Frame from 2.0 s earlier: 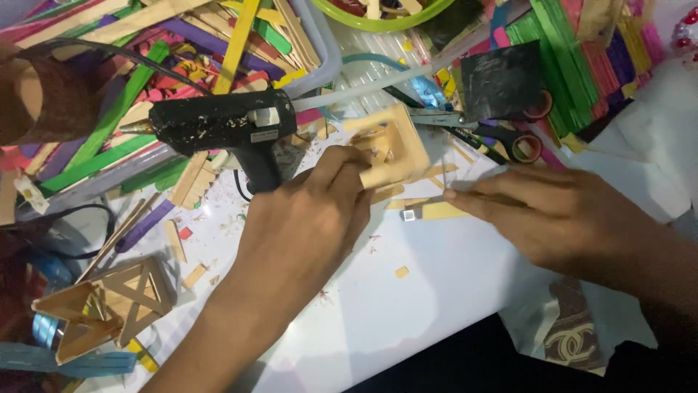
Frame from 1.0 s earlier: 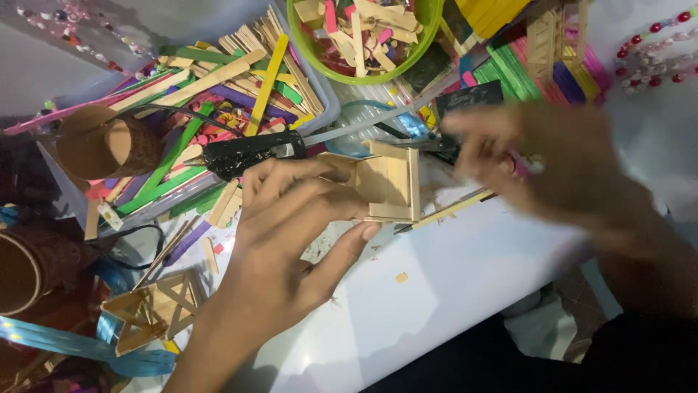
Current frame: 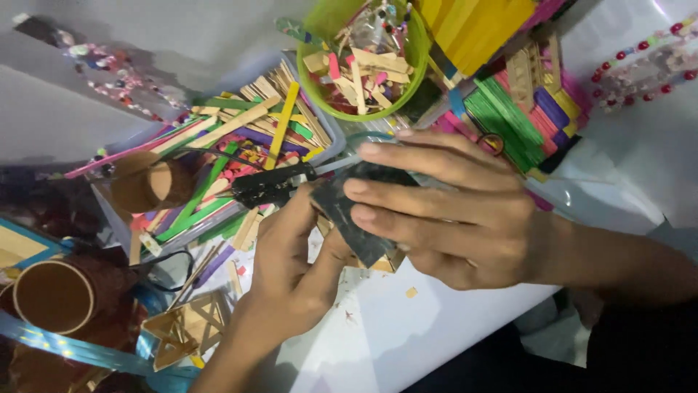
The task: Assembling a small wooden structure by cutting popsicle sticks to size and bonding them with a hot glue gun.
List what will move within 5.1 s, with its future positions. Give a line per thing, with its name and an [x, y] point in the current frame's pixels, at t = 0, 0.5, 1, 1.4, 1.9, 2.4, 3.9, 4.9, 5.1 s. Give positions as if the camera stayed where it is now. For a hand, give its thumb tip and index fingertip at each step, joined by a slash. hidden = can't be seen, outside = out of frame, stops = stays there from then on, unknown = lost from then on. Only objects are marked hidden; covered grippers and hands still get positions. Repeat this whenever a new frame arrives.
small popsicle-stick chair structure: [365, 240] [361, 227] [356, 215] [330, 243] [369, 235] [345, 252] [308, 191] [344, 194] [353, 182]
black sandpaper piece: [365, 210] [358, 202] [397, 156] [351, 202] [356, 171] [357, 208] [375, 205] [445, 168] [445, 168]
left hand: [346, 221]/[354, 207] [325, 201]/[330, 200] [333, 200]/[340, 207] [330, 209]/[333, 215] [338, 219]/[347, 212] [318, 217]/[332, 226] [349, 229]/[335, 228] [369, 226]/[362, 212] [361, 239]/[298, 189]
right hand: [411, 246]/[356, 211] [379, 227]/[348, 206] [369, 164]/[371, 146] [371, 218]/[343, 207] [369, 176]/[343, 182] [390, 226]/[347, 220] [399, 202]/[365, 210] [370, 252]/[357, 192] [399, 209]/[383, 174]

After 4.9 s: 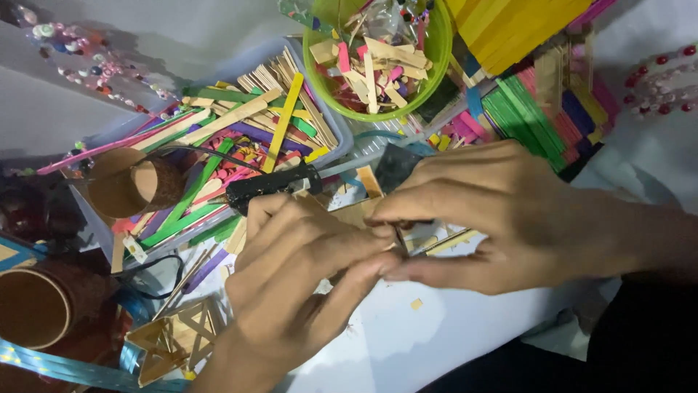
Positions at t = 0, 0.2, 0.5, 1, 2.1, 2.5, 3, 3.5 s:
small popsicle-stick chair structure: [360, 216] [370, 201] [388, 199] [390, 214] [349, 225] [356, 211] [373, 232] [391, 249]
left hand: [391, 257]/[382, 240] [379, 269]/[309, 214] [355, 243]/[324, 194] [378, 261]/[352, 216] [383, 269]/[380, 289] [352, 248]/[324, 259] [392, 270]/[401, 240] [365, 303]/[379, 300]
right hand: [386, 282]/[375, 214] [420, 231]/[403, 191] [434, 232]/[443, 176] [445, 230]/[440, 192] [414, 250]/[409, 245] [465, 221]/[425, 171] [411, 269]/[407, 244] [436, 234]/[414, 196]

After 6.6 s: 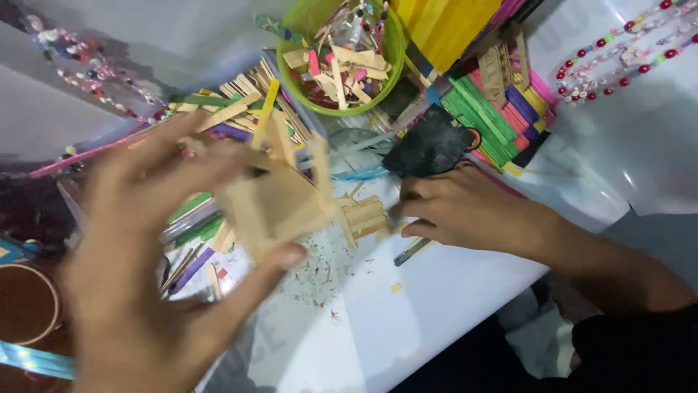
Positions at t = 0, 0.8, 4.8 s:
small popsicle-stick chair structure: hidden [397, 204] [411, 214]
right hand: [406, 229]/[395, 219] [435, 269]/[391, 146] [435, 222]/[416, 203]

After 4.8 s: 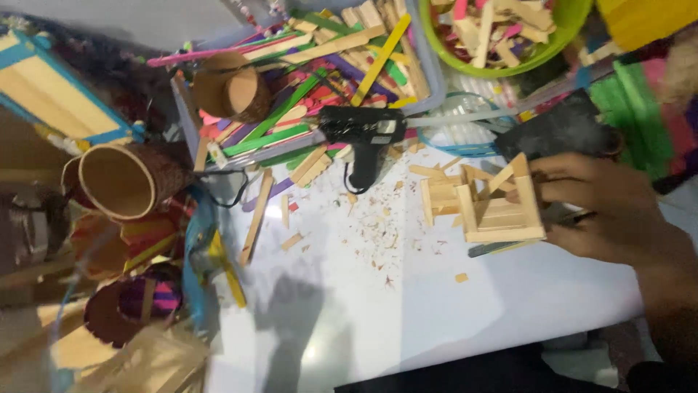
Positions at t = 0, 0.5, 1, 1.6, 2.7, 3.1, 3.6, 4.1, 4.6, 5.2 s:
small popsicle-stick chair structure: [502, 202] [500, 204] [496, 207] [472, 231] [478, 239] [478, 238] [477, 266] [473, 267] [472, 265] [486, 244]
long plain popsicle stick: [256, 215] [256, 215] [256, 215] [256, 215] [256, 215] [256, 215] [255, 218] [246, 222] [268, 225] [229, 218]
right hand: [528, 218]/[514, 192] [526, 220]/[512, 193] [516, 232]/[512, 202] [528, 147]/[532, 106] [387, 33]/[389, 28] [374, 28]/[383, 22] [267, 212]/[281, 226] [280, 206]/[281, 221] [301, 206]/[295, 218] [258, 246]/[257, 238]

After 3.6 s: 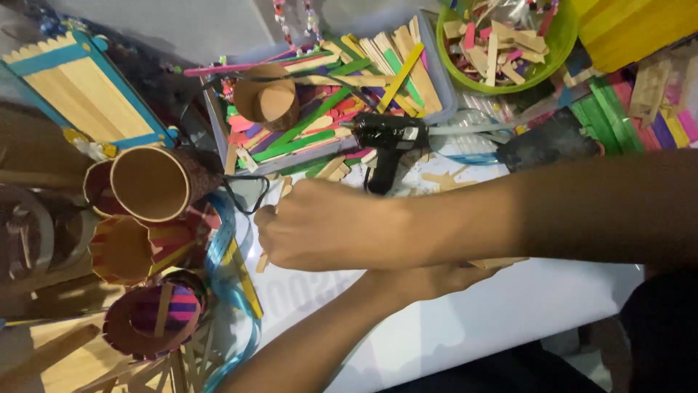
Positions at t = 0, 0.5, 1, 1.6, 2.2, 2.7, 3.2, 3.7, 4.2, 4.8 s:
small popsicle-stick chair structure: [496, 261] [491, 262] [486, 264] [499, 242] [478, 245] stops
long plain popsicle stick: [273, 227] [261, 232] [278, 237] [253, 224] [403, 147] [422, 212] [294, 195] [207, 208] [280, 234] [280, 234]
plain popsicle stick: hidden hidden hidden hidden [436, 155] [464, 183] [491, 142] [456, 182] [467, 194] [440, 200]
left hand: [501, 269]/[509, 243] [501, 270]/[509, 246] [493, 266]/[487, 247] [481, 256]/[488, 217] [467, 252]/[434, 220] [469, 215]/[457, 222] [336, 177]/[337, 167] [261, 190]/[276, 167] [461, 219]/[476, 209] [439, 211]/[456, 191]
right hand: [293, 217]/[306, 230] [303, 212]/[304, 226] [318, 214]/[313, 226] [302, 241]/[300, 234] [480, 203]/[472, 185] [462, 216]/[471, 178] [579, 75]/[609, 65] [462, 188]/[473, 169] [496, 206]/[475, 165] [593, 191]/[571, 175]

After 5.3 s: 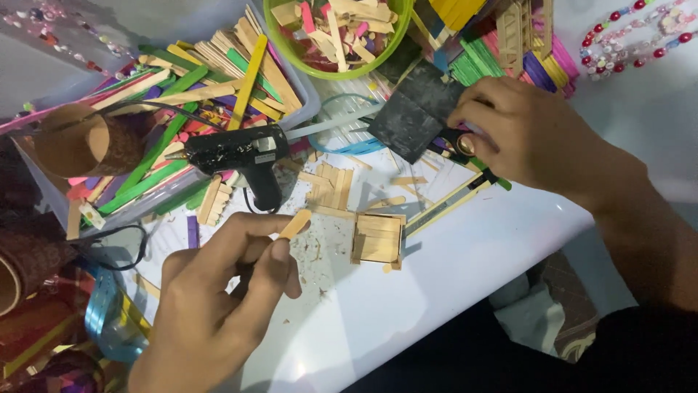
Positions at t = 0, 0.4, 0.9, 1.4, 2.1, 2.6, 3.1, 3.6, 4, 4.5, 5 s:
black sandpaper piece: [417, 111] [417, 111] [446, 121] [441, 90] stops
black-handled scissors: [458, 140] [461, 138] [511, 118] [322, 188] hidden [184, 159] [203, 152] [217, 162] [201, 154] [214, 156] [223, 165]
plain popsicle stick: [292, 228] [338, 215] [313, 206] [236, 202] [234, 160] [233, 167] [240, 160] [242, 166] [245, 162] [244, 163] [242, 169]
left hand: [279, 248]/[297, 235] [324, 235]/[313, 243] [293, 229]/[301, 223] [217, 220]/[258, 177] [212, 187]/[234, 161] [214, 201]/[239, 149] [221, 197]/[237, 146] [223, 204]/[235, 152] [227, 201]/[239, 150] [221, 200]/[240, 157] [218, 203]/[241, 162]
right hand: [470, 135]/[456, 123] [473, 137]/[481, 122] [539, 162]/[510, 122] [403, 270]/[364, 139] [352, 260]/[268, 119] [359, 259]/[280, 132] [357, 257]/[281, 127] [365, 266]/[290, 134] [362, 262]/[284, 131] [350, 263]/[281, 133] [349, 267]/[281, 137]

